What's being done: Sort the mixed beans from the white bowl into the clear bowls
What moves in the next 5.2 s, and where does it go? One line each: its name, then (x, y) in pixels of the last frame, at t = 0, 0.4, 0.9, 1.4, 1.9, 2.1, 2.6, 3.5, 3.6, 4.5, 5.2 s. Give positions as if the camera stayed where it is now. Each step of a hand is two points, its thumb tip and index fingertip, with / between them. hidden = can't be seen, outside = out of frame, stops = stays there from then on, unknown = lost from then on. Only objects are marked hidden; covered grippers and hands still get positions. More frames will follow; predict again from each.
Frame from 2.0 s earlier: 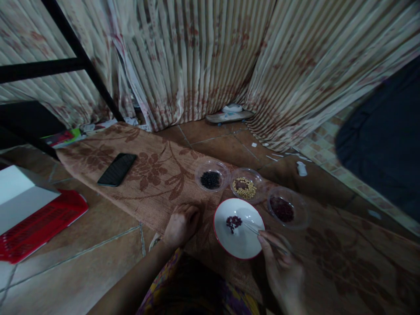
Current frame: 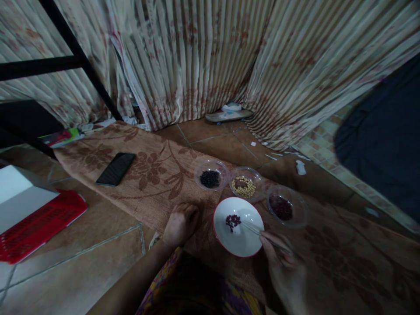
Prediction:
metal tweezers: (262, 234) (260, 234) (293, 234) (303, 235) (264, 236) (262, 236) (261, 234) (298, 234) (327, 231) (258, 230) (256, 230)
right hand: (262, 239)/(260, 235) (260, 238)/(257, 234) (286, 234)/(285, 233) (294, 235)/(293, 232) (262, 240)/(260, 236) (261, 239)/(259, 235) (260, 238)/(258, 234) (291, 233)/(289, 230) (311, 227)/(311, 226) (257, 234)/(255, 230) (255, 234)/(252, 230)

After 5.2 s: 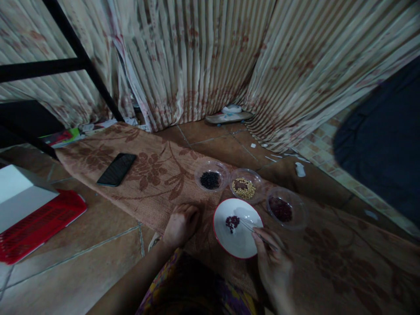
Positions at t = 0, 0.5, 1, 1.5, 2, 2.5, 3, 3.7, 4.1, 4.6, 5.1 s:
metal tweezers: (256, 232) (255, 231) (305, 235) (276, 234) (259, 234) (259, 234) (323, 236) (260, 238) (259, 236) (256, 233) (259, 241)
right hand: (255, 236)/(252, 232) (254, 236)/(251, 232) (296, 233)/(293, 231) (277, 237)/(274, 234) (257, 240)/(255, 235) (258, 239)/(256, 234) (316, 231)/(315, 230) (260, 242)/(257, 238) (259, 241)/(257, 237) (254, 237)/(251, 233) (256, 245)/(252, 242)

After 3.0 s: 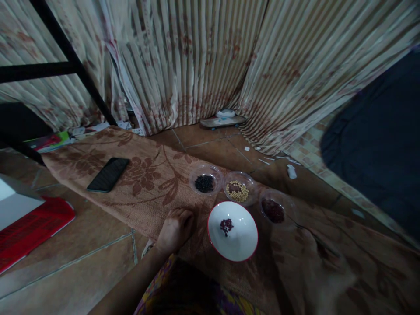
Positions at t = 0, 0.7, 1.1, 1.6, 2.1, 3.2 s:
metal tweezers: (312, 235) (254, 240) (253, 238) (249, 235) (253, 243) (255, 254)
right hand: (305, 231)/(305, 230) (254, 244)/(251, 240) (253, 243)/(251, 239) (248, 239)/(245, 235) (250, 247)/(246, 244) (255, 260)/(249, 249)

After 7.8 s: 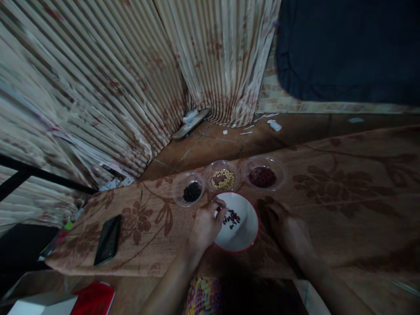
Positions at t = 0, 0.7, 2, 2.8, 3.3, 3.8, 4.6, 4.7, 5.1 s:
metal tweezers: (220, 207) (220, 207) (220, 207) (220, 206) (224, 168) (217, 183) (219, 207) stops
left hand: (224, 209)/(228, 208) (224, 210)/(228, 210) (224, 210)/(227, 210) (224, 210)/(228, 211) (234, 174)/(236, 174) (228, 188)/(228, 191) (224, 208)/(229, 209) stops

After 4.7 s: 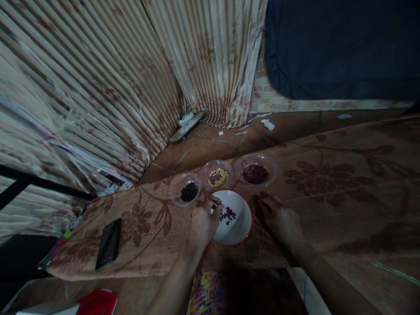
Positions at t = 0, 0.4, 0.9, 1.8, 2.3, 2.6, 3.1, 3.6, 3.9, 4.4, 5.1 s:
metal tweezers: (216, 205) (216, 205) (218, 205) (217, 205) (217, 206) (217, 206) (217, 205) (211, 188) (239, 156) (211, 198) (216, 207)
left hand: (220, 206)/(224, 206) (221, 205)/(224, 205) (222, 206)/(225, 208) (222, 207)/(226, 208) (221, 207)/(225, 208) (221, 207)/(225, 208) (222, 206)/(225, 208) (220, 190)/(220, 192) (243, 162)/(245, 162) (218, 199)/(218, 200) (221, 207)/(223, 207)

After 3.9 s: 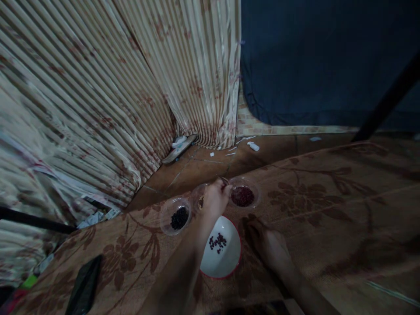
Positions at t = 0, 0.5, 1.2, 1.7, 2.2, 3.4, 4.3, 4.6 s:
metal tweezers: (225, 182) (200, 226) (207, 235) (207, 234) (208, 233) (222, 189) (206, 232) (208, 232)
left hand: (229, 187)/(231, 188) (207, 226)/(207, 227) (212, 235)/(213, 234) (213, 235)/(215, 235) (212, 233)/(214, 233) (229, 193)/(228, 194) (212, 235)/(216, 235) (214, 235)/(217, 237)

